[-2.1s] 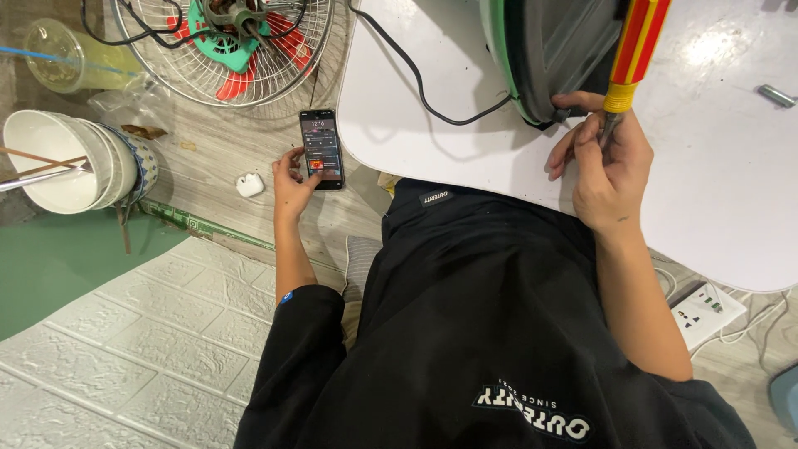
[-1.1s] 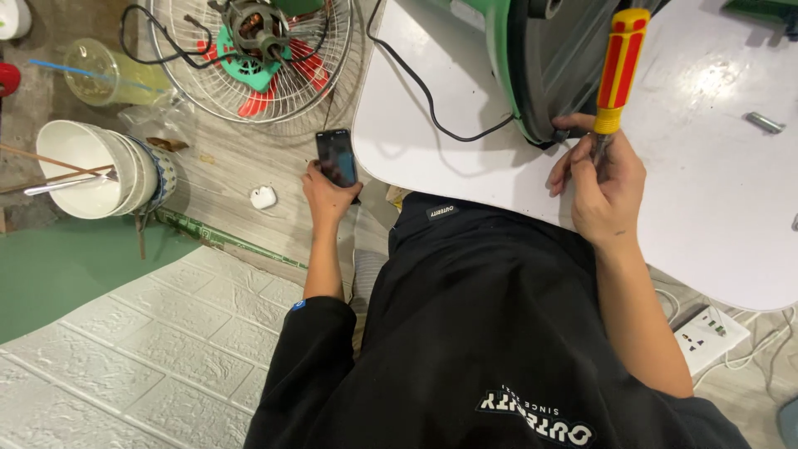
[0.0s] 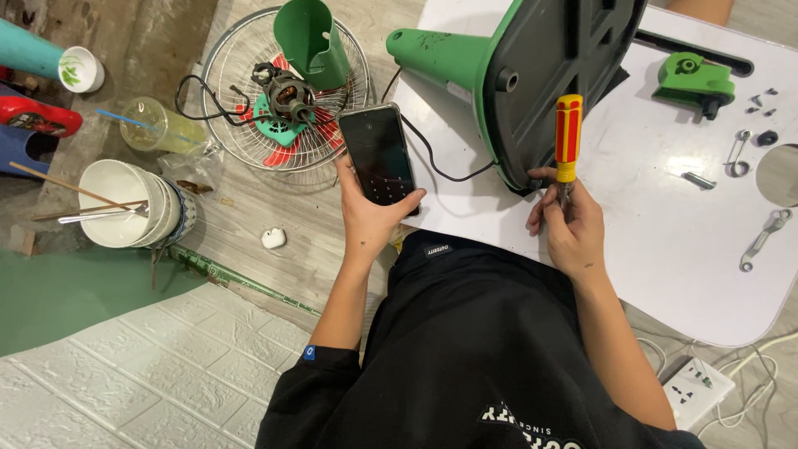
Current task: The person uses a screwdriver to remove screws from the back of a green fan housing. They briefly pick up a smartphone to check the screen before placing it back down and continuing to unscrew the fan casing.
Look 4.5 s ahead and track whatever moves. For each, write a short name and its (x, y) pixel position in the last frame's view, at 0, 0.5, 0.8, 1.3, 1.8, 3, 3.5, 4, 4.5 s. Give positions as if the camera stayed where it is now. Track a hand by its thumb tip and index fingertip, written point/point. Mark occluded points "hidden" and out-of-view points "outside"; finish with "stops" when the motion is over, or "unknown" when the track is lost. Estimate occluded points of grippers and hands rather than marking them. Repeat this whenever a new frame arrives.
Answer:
black smartphone: (378, 157) (386, 169) (392, 175) (368, 175) (329, 218) (333, 212) (368, 212) stops
red and yellow screwdriver: (566, 177) (565, 175) (565, 175) (564, 177) (562, 176) (572, 178) (635, 195) (649, 244) (673, 243)
left hand: (425, 195)/(362, 151) (382, 185)/(362, 158) (392, 189)/(372, 158) (379, 186)/(350, 151) (351, 216)/(321, 201) (344, 221)/(313, 197) (389, 214)/(394, 207) (558, 236)/(566, 234) (504, 194)/(496, 194)
right hand: (546, 200)/(539, 197) (547, 198)/(543, 202) (547, 198)/(546, 202) (546, 197)/(544, 202) (545, 197)/(540, 200) (555, 198)/(550, 175) (594, 212)/(610, 217) (597, 241)/(605, 228) (728, 264)/(742, 251)

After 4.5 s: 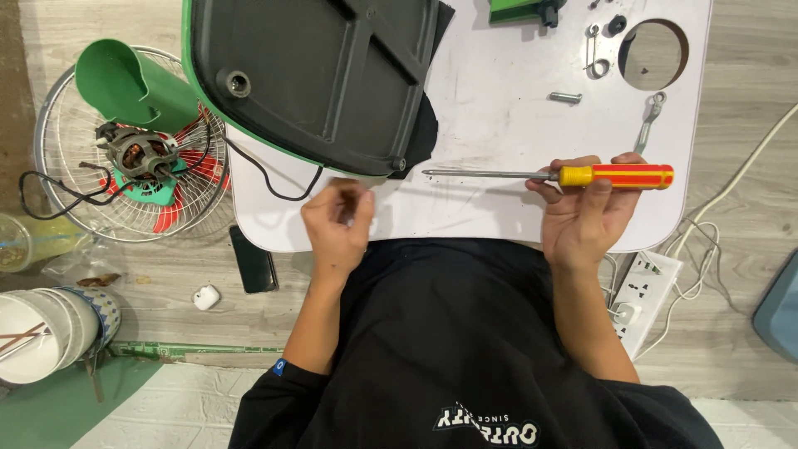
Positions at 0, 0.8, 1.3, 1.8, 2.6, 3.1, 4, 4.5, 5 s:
red and yellow screwdriver: (557, 176) (530, 171) (525, 168) (527, 175) (504, 197) (505, 195) (515, 203) (500, 210) (500, 206)
left hand: (373, 192)/(368, 194) (393, 167)/(324, 129) (398, 175)/(336, 138) (398, 175)/(346, 141) (392, 171)/(374, 156) (393, 173)/(366, 159) (389, 147)/(343, 134) (389, 131)/(330, 121) (378, 131)/(330, 122)
right hand: (610, 181)/(620, 161) (581, 176)/(591, 158) (575, 171)/(586, 154) (569, 177)/(594, 161) (565, 231)/(627, 219) (564, 223)/(618, 212) (565, 235)/(614, 221) (546, 255)/(589, 244) (545, 249)/(612, 222)

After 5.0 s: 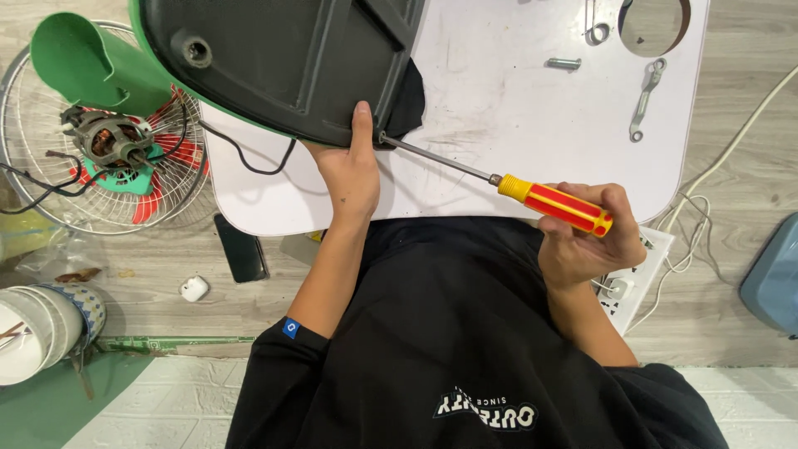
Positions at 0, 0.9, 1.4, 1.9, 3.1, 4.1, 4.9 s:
right hand: (547, 225)/(618, 194) (571, 216)/(629, 166) (557, 226)/(640, 193) (566, 225)/(633, 179) (553, 218)/(617, 170) (559, 220)/(602, 177) (562, 211)/(588, 159)

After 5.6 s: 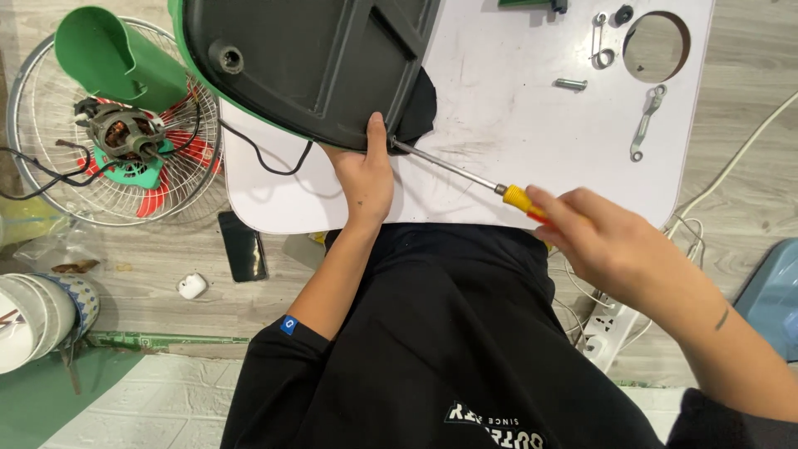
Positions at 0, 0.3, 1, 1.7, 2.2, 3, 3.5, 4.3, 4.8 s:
right hand: (549, 232)/(534, 191) (536, 229)/(525, 171) (523, 224)/(506, 186) (514, 222)/(506, 183) (518, 221)/(501, 182) (573, 210)/(597, 181) (546, 237)/(618, 218) (548, 231)/(611, 196) (533, 233)/(613, 213)

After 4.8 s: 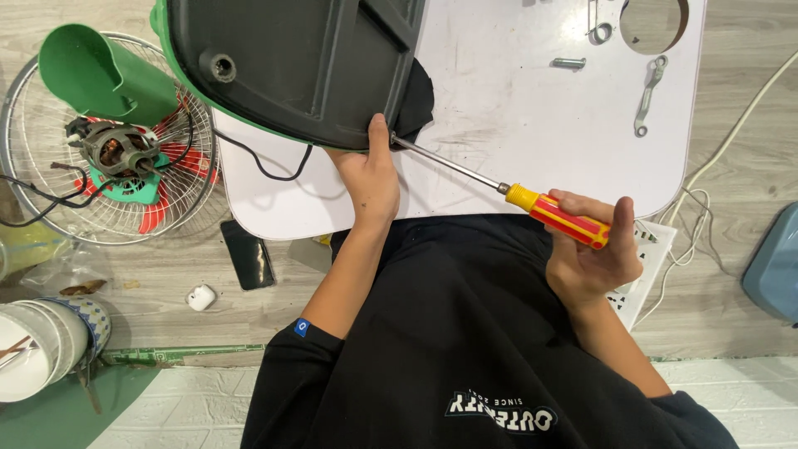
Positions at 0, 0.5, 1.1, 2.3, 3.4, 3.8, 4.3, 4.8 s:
left hand: (381, 118)/(338, 106) (384, 120)/(338, 105) (377, 119)/(349, 110) (377, 119)/(346, 107) (376, 121)/(345, 109) (377, 121)/(340, 107) (367, 125)/(346, 120) (364, 129)/(348, 115)
right hand: (544, 219)/(627, 194) (563, 192)/(564, 155) (561, 202)/(535, 201) (550, 179)/(538, 184) (537, 191)/(526, 184) (546, 221)/(526, 178) (560, 176)/(525, 190) (550, 206)/(503, 191)

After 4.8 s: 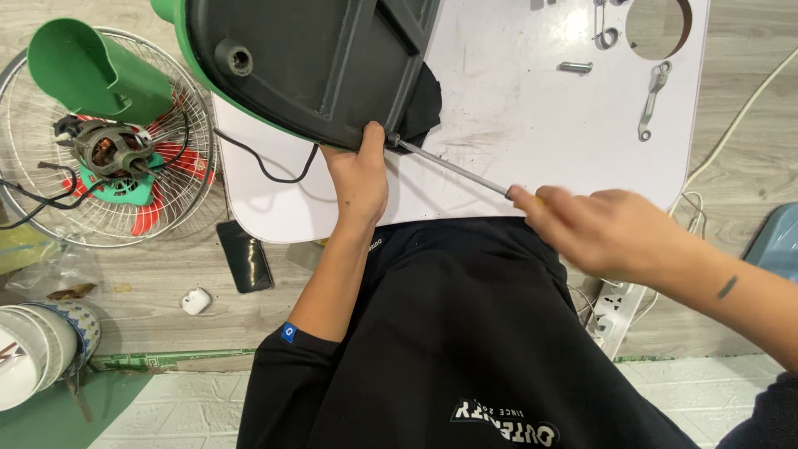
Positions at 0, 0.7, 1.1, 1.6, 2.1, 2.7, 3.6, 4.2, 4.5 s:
red and yellow screwdriver: (510, 195) (520, 178) (512, 192) (516, 185) (520, 184) (518, 185) (513, 187) (519, 184) (525, 174)
right hand: (563, 207)/(517, 193) (552, 194)/(519, 179) (580, 202)/(521, 193) (574, 190)/(524, 187) (548, 199)/(516, 184) (549, 198)/(518, 184) (571, 193)/(517, 189) (541, 206)/(528, 173) (548, 180)/(537, 165)

